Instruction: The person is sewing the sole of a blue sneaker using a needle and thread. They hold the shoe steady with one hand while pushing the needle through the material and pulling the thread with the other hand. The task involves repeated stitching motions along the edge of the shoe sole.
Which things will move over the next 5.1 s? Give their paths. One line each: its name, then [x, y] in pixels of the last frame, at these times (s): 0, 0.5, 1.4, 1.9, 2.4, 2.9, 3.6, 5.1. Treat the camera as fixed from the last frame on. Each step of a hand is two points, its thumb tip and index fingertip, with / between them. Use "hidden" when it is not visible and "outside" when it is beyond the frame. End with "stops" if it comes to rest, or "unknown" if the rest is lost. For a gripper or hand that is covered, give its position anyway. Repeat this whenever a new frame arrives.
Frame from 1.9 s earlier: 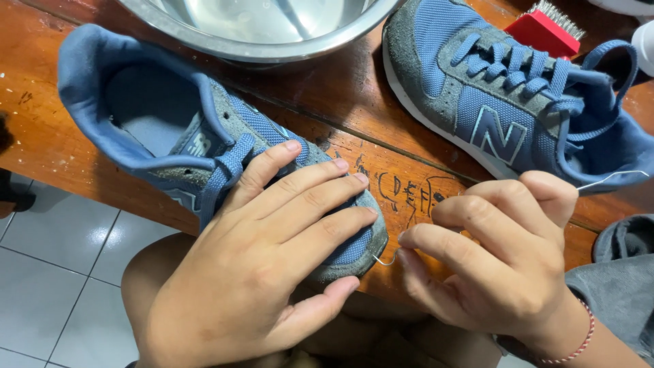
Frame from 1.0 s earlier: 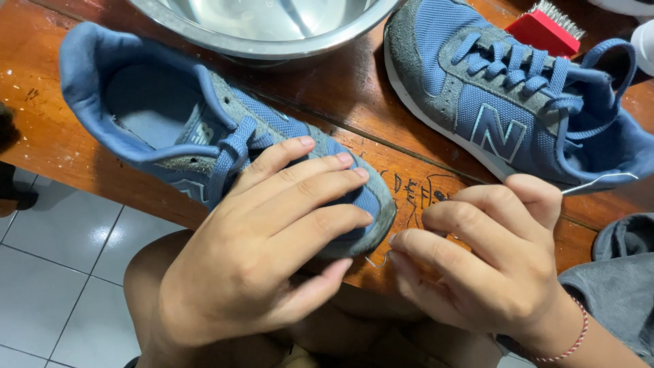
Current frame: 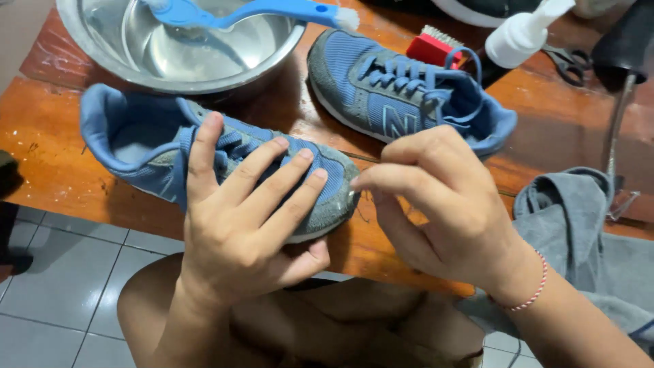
blue New Balance sneaker: [213, 166] [422, 241] [569, 317] [623, 342] [505, 318] [357, 290] [167, 243] [183, 189]
thin metal hooked needle tool: [409, 176] [558, 296] outside outside [562, 317] [454, 336] [420, 120] [428, 160]
left hand: [323, 223]/[321, 177] [573, 350]/[522, 277] outside outside outside/[574, 324] outside/[462, 328] [288, 273]/[283, 236] [220, 245]/[265, 185]
right hand: [381, 180]/[359, 180] [549, 290]/[529, 282] outside outside outside [491, 342]/[421, 319] [407, 123]/[372, 110] [380, 166]/[364, 186]

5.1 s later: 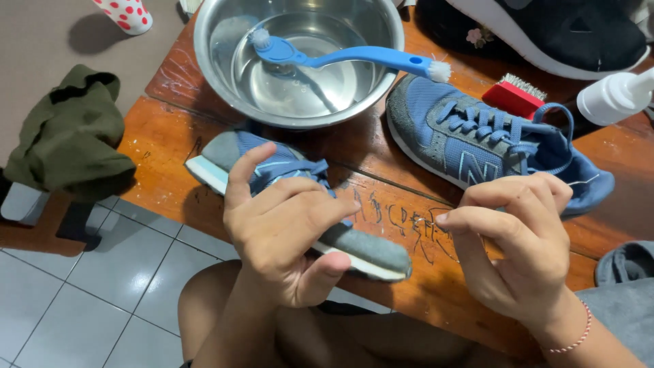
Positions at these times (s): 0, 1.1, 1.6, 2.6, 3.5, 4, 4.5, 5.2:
blue New Balance sneaker: [298, 204] [287, 229] [289, 217] [335, 246] [349, 246] [356, 244] [345, 250] [354, 242]
thin metal hooked needle tool: [516, 202] [389, 294] [447, 261] [498, 285] [514, 280] [515, 289] [507, 278] [498, 261]
left hand: [340, 261]/[358, 208] [291, 265]/[183, 129] [147, 246]/[196, 206] [331, 316]/[284, 248] [255, 255]/[270, 285] [257, 300]/[227, 190] [254, 265]/[271, 243] [288, 336]/[316, 216]
right hand: [460, 202]/[444, 220] [314, 347]/[334, 254] [401, 267]/[372, 222] [436, 289]/[397, 263] [450, 274]/[401, 253] [454, 279]/[414, 258] [449, 273]/[404, 253] [458, 244]/[418, 233]

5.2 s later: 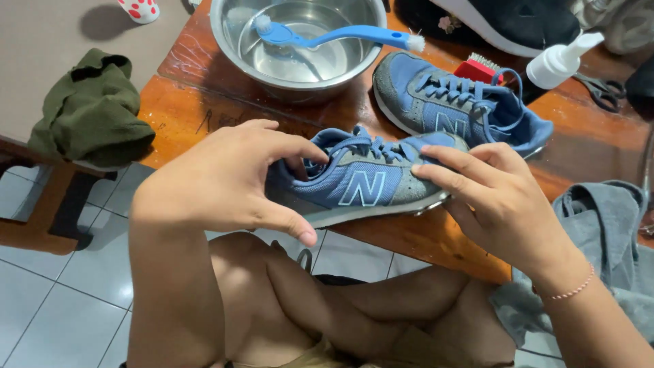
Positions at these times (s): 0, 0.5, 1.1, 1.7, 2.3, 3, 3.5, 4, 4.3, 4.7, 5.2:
blue New Balance sneaker: [363, 179] [348, 185] [306, 185] [348, 175] [340, 164] [338, 162] [346, 161] stops
thin metal hooked needle tool: [480, 184] [475, 170] [420, 169] [463, 137] [443, 148] [453, 125] [452, 139] [446, 144] [444, 143] [445, 141] [448, 146]
left hand: [313, 251]/[328, 163] [296, 233]/[269, 195] [294, 206]/[248, 217] [355, 233]/[297, 200] [365, 167]/[334, 109] [349, 163]/[343, 126] [357, 168]/[342, 129] [354, 157]/[343, 130] stops
right hand: [448, 178]/[416, 167] [442, 177]/[410, 153] [373, 179]/[353, 173] [420, 127]/[419, 123] [424, 167]/[432, 166] [410, 142]/[420, 130] [395, 164]/[412, 156] [387, 161]/[405, 162] [387, 156]/[401, 156] [386, 157]/[401, 158] [383, 164]/[402, 165]

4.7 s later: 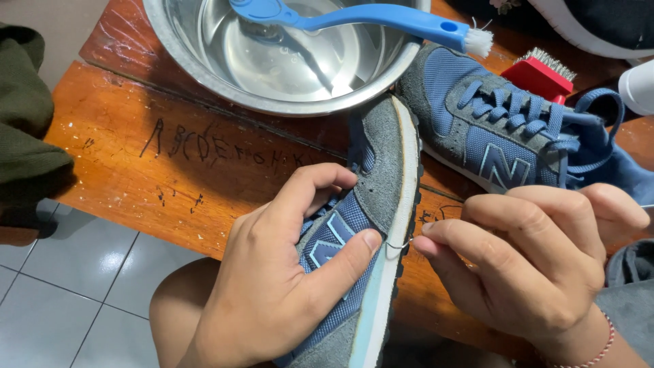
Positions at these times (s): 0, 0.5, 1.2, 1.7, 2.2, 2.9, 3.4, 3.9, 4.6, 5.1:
thin metal hooked needle tool: [521, 225] [522, 230] [524, 237] [531, 239] [534, 236] stops
right hand: [421, 234]/[440, 230] [412, 239]/[441, 240] [412, 242]/[442, 243] [417, 239]/[439, 239] [414, 241]/[437, 240] [414, 240]/[439, 240] [416, 238]/[439, 234] [414, 240]/[441, 238] [414, 242]/[441, 236] [413, 247]/[438, 245]

